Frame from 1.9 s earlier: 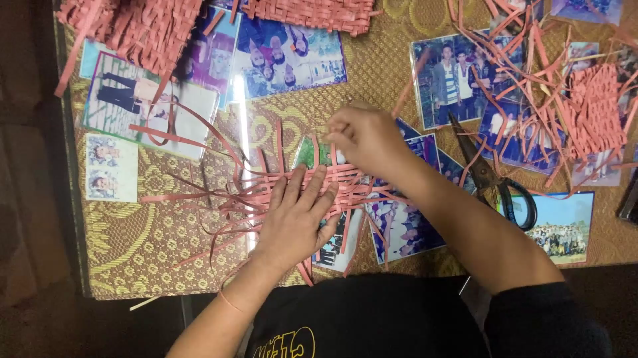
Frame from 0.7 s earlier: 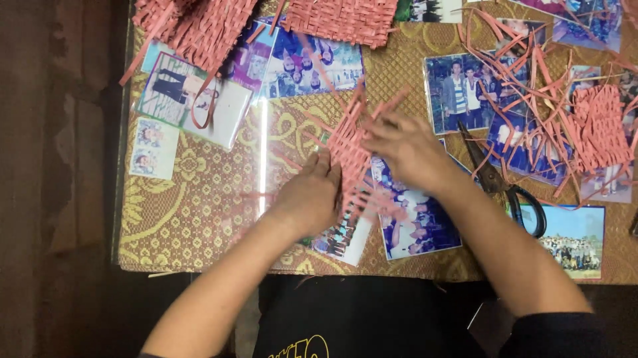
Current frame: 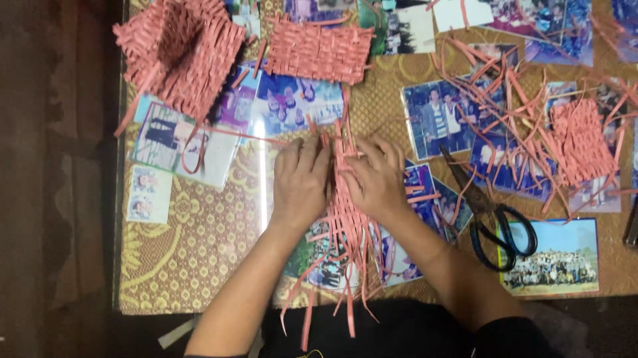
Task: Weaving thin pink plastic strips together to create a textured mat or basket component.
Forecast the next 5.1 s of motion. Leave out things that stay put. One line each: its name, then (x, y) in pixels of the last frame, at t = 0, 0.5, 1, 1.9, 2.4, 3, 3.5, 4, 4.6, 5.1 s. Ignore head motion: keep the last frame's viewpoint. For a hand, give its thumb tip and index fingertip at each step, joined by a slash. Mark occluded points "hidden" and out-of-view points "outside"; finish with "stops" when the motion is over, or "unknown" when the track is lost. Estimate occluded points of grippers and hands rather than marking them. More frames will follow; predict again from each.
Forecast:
partly woven pink mat with long loose strips: (342, 189) (340, 191) (344, 195) (347, 195) (348, 193) (349, 198) (350, 200) (353, 197) (350, 195) (346, 197)
left hand: (326, 167)/(327, 149) (328, 161)/(322, 157) (325, 173)/(327, 171) (337, 179)/(328, 172) (335, 175)/(324, 173) (335, 182)/(329, 180) (353, 209)/(331, 176) (355, 208)/(330, 177) (351, 202)/(321, 171) (346, 199)/(341, 189)
right hand: (340, 171)/(346, 158) (340, 170)/(347, 154) (338, 174)/(346, 160) (345, 179)/(354, 159) (348, 182)/(348, 165) (345, 185)/(349, 173) (355, 187)/(362, 166) (370, 169)/(372, 169) (377, 169)/(373, 166) (365, 209)/(362, 198)

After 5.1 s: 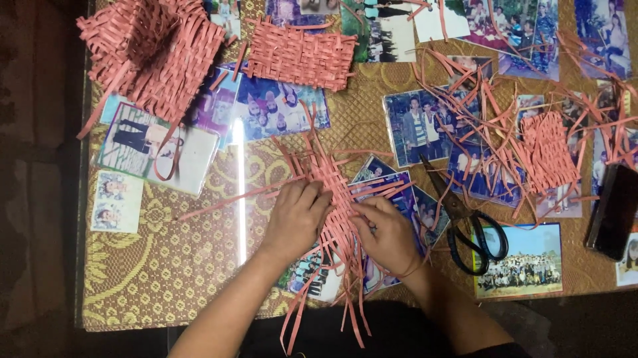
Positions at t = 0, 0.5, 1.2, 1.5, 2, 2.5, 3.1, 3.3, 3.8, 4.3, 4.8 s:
partly woven pink mat with long loose strips: (334, 204) (332, 200) (326, 201) (327, 201) (326, 200) (323, 202) (325, 201) (327, 200) (328, 201) (318, 194) (314, 205)
left hand: (335, 206)/(329, 196) (346, 221)/(348, 199) (339, 221)/(346, 199) (338, 224)/(343, 203) (336, 221)/(331, 197) (340, 235)/(337, 206) (340, 232)/(338, 203) (341, 232)/(338, 205) (340, 232)/(339, 203) (283, 247)/(269, 235) (295, 235)/(278, 241)
right hand: (353, 216)/(350, 205) (355, 218)/(349, 208) (374, 188)/(371, 190) (345, 200)/(353, 199) (350, 189)/(345, 184) (341, 195)/(340, 192) (346, 194)/(346, 200) (346, 193)/(348, 198) (347, 190)/(350, 195) (349, 188)/(346, 187) (352, 194)/(348, 194)

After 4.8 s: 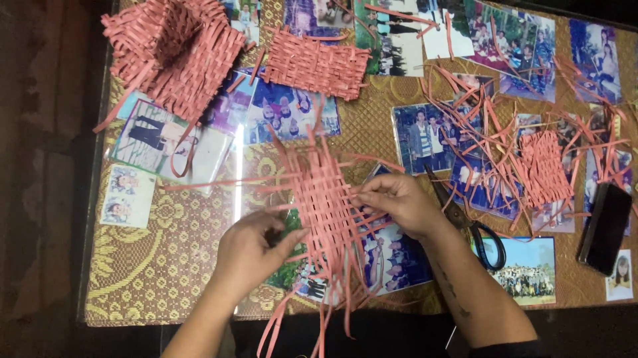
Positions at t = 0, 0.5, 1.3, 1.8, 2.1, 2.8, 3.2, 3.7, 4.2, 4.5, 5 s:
left hand: (306, 235)/(288, 240) (347, 231)/(319, 194) (328, 215)/(329, 200) (329, 220)/(334, 206) (330, 222)/(334, 207) (324, 219)/(328, 205) (321, 218)/(325, 204) (320, 220)/(325, 206) (327, 226)/(332, 213) stops
right hand: (360, 198)/(356, 198) (357, 202)/(356, 197) (354, 202)/(352, 205) (351, 207)/(350, 209) (347, 204)/(348, 208) (351, 210)/(350, 199) (351, 206)/(349, 204) (348, 213)/(346, 208) (352, 220)/(348, 211) (346, 216)/(346, 210) (347, 212)/(347, 212)

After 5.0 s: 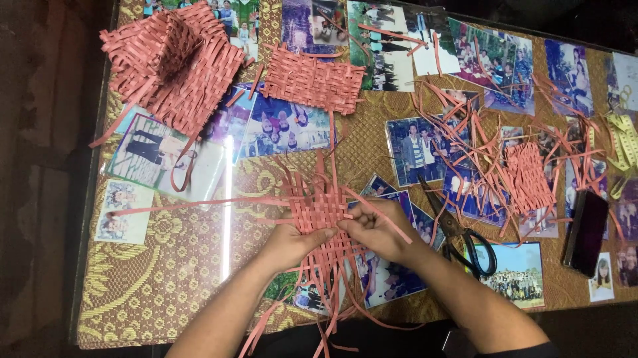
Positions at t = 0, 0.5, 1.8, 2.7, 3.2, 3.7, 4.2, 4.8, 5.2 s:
left hand: (323, 235)/(328, 224) (326, 239)/(329, 227) (325, 245)/(330, 234) (331, 239)/(336, 221) (325, 239)/(332, 226) (333, 243)/(335, 231) (289, 240)/(272, 231) (313, 221)/(315, 213) (314, 220)/(314, 212)
right hand: (344, 223)/(344, 222) (345, 226)/(345, 226) (347, 234)/(350, 233) (358, 247)/(355, 238) (357, 240)/(354, 235) (353, 239)/(356, 235) (342, 217)/(343, 214) (337, 224)/(332, 218) (336, 222)/(332, 219)

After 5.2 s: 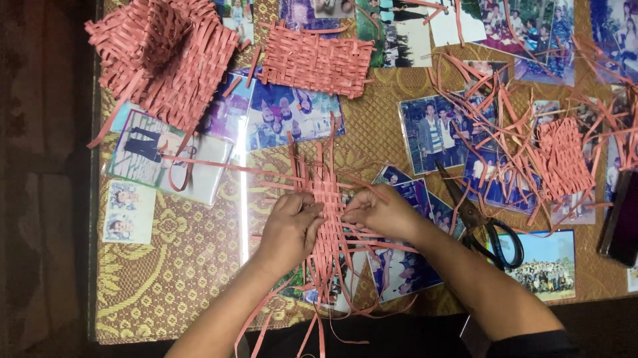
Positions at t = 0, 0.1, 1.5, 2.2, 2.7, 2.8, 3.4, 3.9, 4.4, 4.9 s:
left hand: (323, 217)/(324, 208) (323, 218)/(324, 211) (320, 212)/(318, 212) (315, 215)/(310, 217) (320, 220)/(311, 210) (320, 219)/(311, 214) (318, 214)/(309, 222) (310, 215)/(306, 223) (309, 211)/(304, 218) (321, 204)/(311, 212)
right hand: (347, 217)/(344, 213) (347, 216)/(344, 214) (346, 210)/(342, 206) (341, 210)/(348, 200) (339, 220)/(345, 206) (340, 219)/(346, 206) (339, 219)/(347, 211) (338, 215)/(339, 209) (340, 235)/(336, 223) (334, 242)/(331, 229)

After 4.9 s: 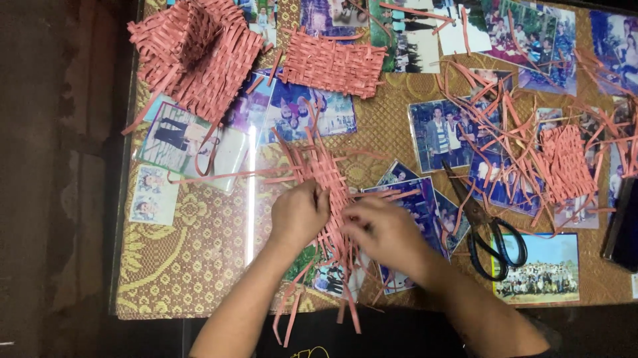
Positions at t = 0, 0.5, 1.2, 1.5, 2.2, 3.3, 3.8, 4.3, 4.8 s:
partly woven pink mat with long loose strips: (329, 199) (336, 173) (347, 167) (342, 165) (347, 160) (342, 162) (343, 164) (345, 162) (355, 170)
left hand: (329, 195)/(319, 203) (324, 175)/(328, 184) (332, 191)/(330, 175) (335, 190)/(332, 172) (351, 197)/(342, 166) (348, 184)/(344, 169) (350, 187)/(340, 160) (334, 211)/(332, 203) (381, 303)/(380, 284)
right hand: (341, 229)/(338, 217) (364, 181)/(351, 172) (383, 153)/(377, 148) (351, 179)/(351, 166) (351, 163)/(343, 159) (348, 156)/(349, 162) (348, 160)/(349, 164) (360, 146)/(350, 142) (361, 163)/(351, 145)

